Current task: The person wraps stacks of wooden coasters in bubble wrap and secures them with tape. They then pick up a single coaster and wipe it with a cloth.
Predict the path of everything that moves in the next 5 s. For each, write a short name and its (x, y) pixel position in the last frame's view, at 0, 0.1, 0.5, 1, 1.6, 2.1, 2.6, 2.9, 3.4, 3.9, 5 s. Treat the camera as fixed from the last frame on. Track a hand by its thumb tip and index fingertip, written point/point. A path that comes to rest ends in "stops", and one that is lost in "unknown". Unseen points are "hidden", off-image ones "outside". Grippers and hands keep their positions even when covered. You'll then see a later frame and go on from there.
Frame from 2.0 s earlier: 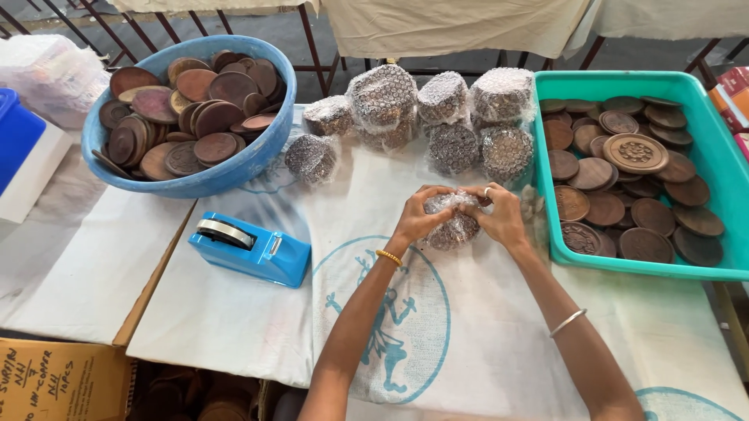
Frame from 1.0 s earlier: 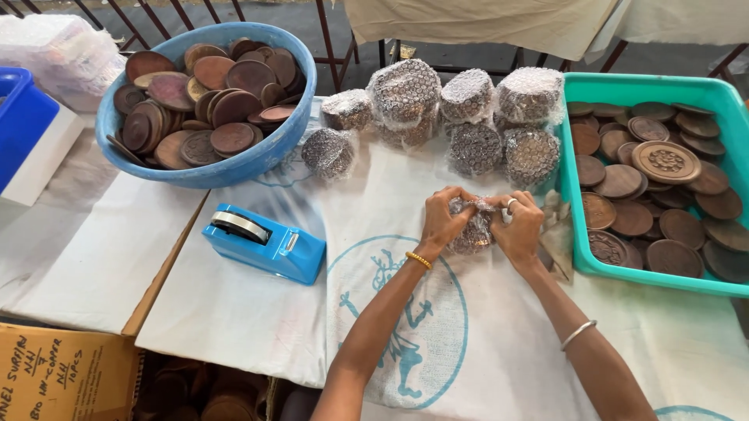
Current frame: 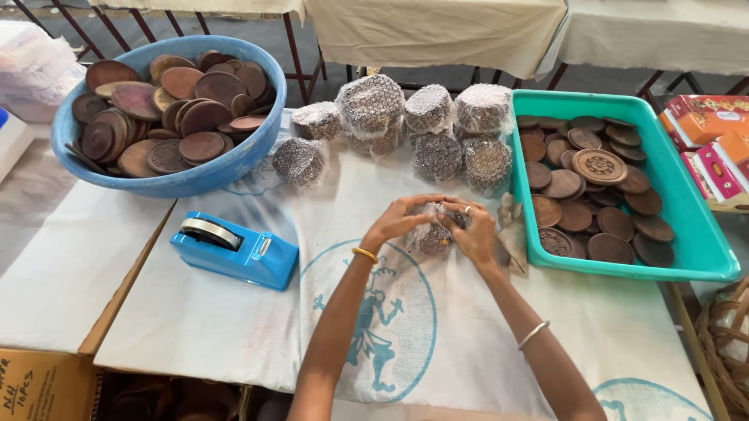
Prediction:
strip of clear tape: hidden hidden hidden hidden hidden hidden hidden hidden hidden (303, 250) (447, 196)
left hand: (433, 215)/(439, 195) (435, 221)/(441, 199) (426, 212)/(439, 198) (424, 213)/(434, 202) (445, 247)/(434, 204) (444, 251)/(431, 209) (444, 249)/(432, 209) (453, 250)/(440, 212) (454, 246)/(440, 209) (455, 244)/(441, 205) (456, 252)/(441, 212)
right hand: (439, 219)/(445, 204) (439, 215)/(444, 202) (440, 211)/(440, 206) (440, 213)/(441, 208) (432, 257)/(441, 209) (434, 252)/(435, 214) (437, 266)/(445, 219) (258, 230)/(264, 216) (228, 214)/(246, 226) (313, 251)/(315, 253) (444, 185)/(444, 198)

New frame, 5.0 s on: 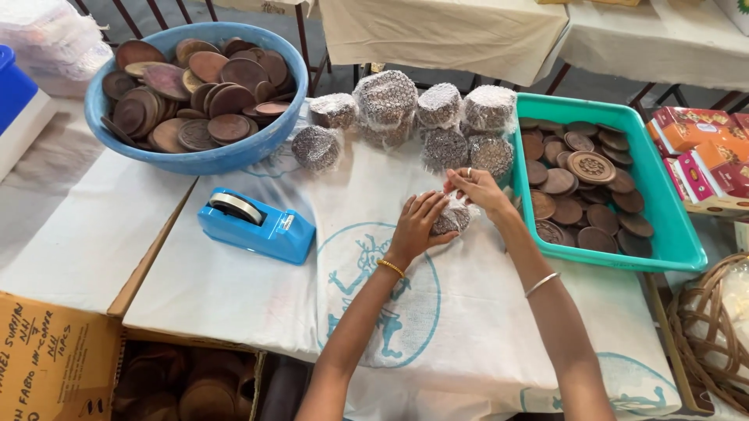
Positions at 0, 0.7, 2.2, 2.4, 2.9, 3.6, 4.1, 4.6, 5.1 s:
bubble-wrapped stack of wooden coasters: (445, 216) (446, 215) (448, 207) (447, 204) (459, 212) (455, 219) (460, 216) (452, 224) (460, 215)
right hand: (449, 174)/(447, 187) (454, 194)/(463, 207) (462, 212)/(483, 226) (464, 212)/(486, 226) (466, 219)/(489, 224) (466, 226)/(491, 215) (470, 225)/(492, 211) (462, 232)/(481, 222) (397, 197)/(423, 173)

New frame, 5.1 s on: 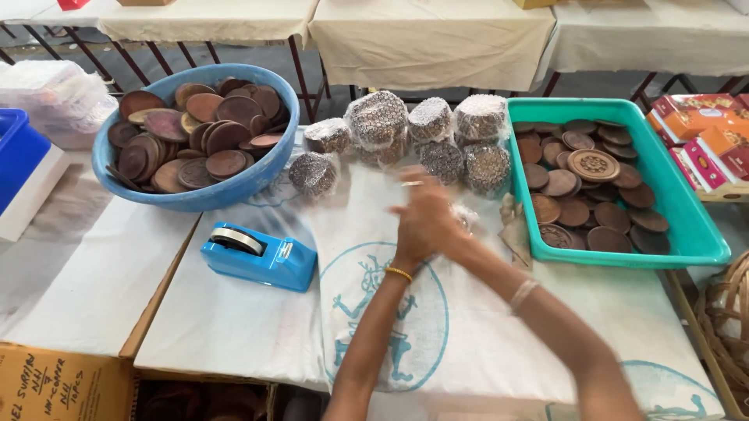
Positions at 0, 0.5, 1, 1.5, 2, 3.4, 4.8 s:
bubble-wrapped stack of wooden coasters: (456, 225) (453, 219) (452, 223) (452, 220) (419, 236) (421, 238) (429, 243)
strip of clear tape: hidden hidden (298, 247) (330, 245) (416, 194) (417, 221) hidden
left hand: (462, 246)/(442, 197) (466, 238)/(450, 200) (468, 240)/(452, 204) (466, 237)/(450, 201) (385, 175)/(413, 178) (410, 225)/(403, 210) (416, 235)/(409, 220)
right hand: (395, 212)/(419, 186) (273, 243)/(290, 242) (295, 242)/(311, 249) (329, 243)/(332, 244) (423, 189)/(422, 199) (417, 231)/(430, 237) (431, 248)/(452, 220)

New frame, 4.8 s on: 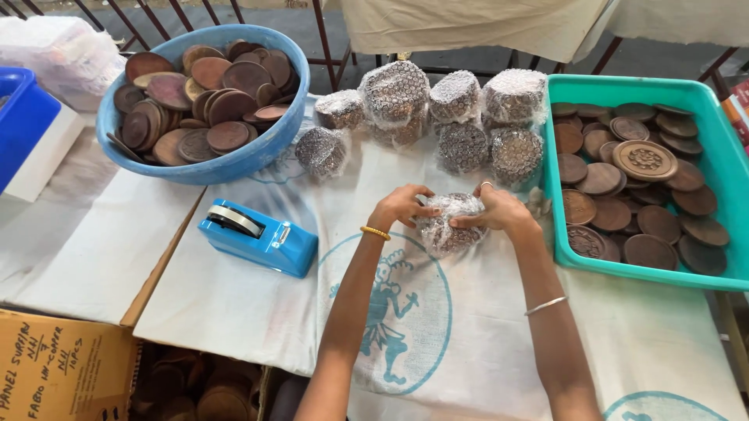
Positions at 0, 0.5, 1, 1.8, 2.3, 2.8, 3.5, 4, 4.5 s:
bubble-wrapped stack of wooden coasters: (452, 223) (455, 227) (453, 230) (453, 230) (452, 231) (451, 232) (450, 233) (450, 199) (448, 201)
left hand: (438, 214)/(432, 196) (433, 219)/(435, 202) (434, 221)/(434, 205) (434, 221)/(432, 205) (435, 223)/(432, 207) (434, 223)/(431, 208) (434, 224)/(429, 207) (427, 192)/(424, 172) (419, 207)/(423, 184)
right hand: (452, 230)/(480, 199) (464, 235)/(477, 199) (465, 240)/(475, 201) (464, 236)/(474, 200) (461, 237)/(474, 204) (460, 235)/(474, 203) (460, 236)/(473, 204) (452, 207)/(488, 187) (461, 228)/(467, 216)

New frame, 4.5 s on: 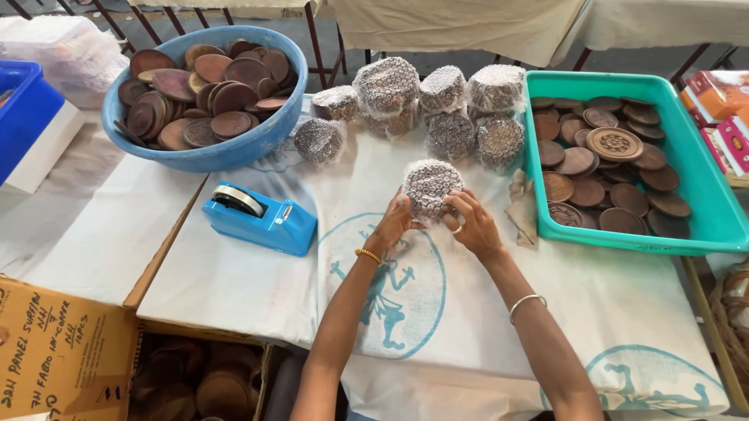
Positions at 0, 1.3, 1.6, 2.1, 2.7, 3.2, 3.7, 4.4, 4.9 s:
bubble-wrapped stack of wooden coasters: (432, 189) (432, 193) (444, 201) (443, 215) (433, 217) (434, 215) (441, 218) (438, 218) (436, 225)
left hand: (406, 196)/(410, 178) (409, 193)/(409, 187) (402, 194)/(421, 224) (413, 201)/(401, 218) (428, 253)/(429, 189) (435, 229)/(433, 219) (434, 208)/(432, 198) (434, 204)/(427, 203) (432, 207)/(427, 207)
right hand: (444, 213)/(449, 199) (464, 204)/(464, 177) (453, 213)/(472, 179) (455, 199)/(466, 191) (438, 248)/(438, 190) (436, 247)/(433, 208) (430, 240)/(435, 211) (434, 214)/(442, 208) (434, 217)/(452, 198)

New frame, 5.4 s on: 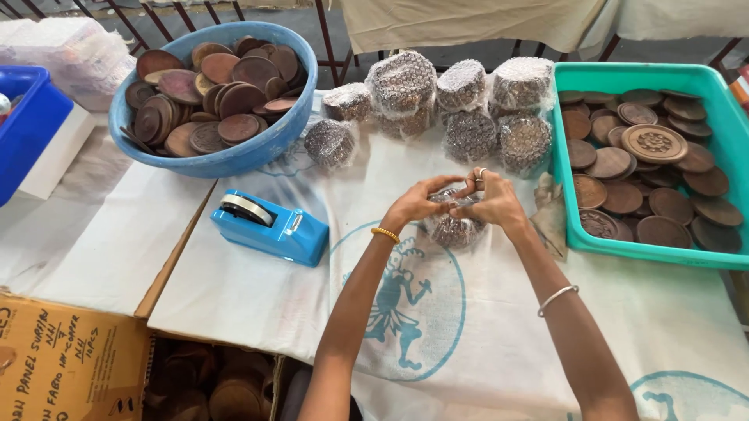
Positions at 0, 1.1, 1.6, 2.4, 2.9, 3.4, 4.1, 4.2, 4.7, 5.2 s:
bubble-wrapped stack of wooden coasters: (455, 219) (471, 213) (472, 214) (465, 216) (460, 221) stops
strip of clear tape: hidden hidden (324, 221) (443, 196) (452, 206) hidden hidden hidden hidden hidden
left hand: (452, 212)/(462, 176) (468, 205)/(470, 186) (470, 206)/(472, 186) (460, 207)/(457, 192) (456, 206)/(458, 188) (455, 207)/(459, 190) (466, 218)/(464, 191) (462, 220)/(463, 191) (455, 227)/(463, 191) (456, 225)/(463, 192)
right hand: (455, 214)/(467, 191) (286, 215)/(302, 219) (330, 226)/(346, 234) (442, 183)/(441, 193) (451, 206)/(460, 218) (454, 214)/(477, 218) (459, 218)/(483, 218) (460, 218)/(483, 217) (472, 218)/(508, 213) (483, 217)/(494, 208)

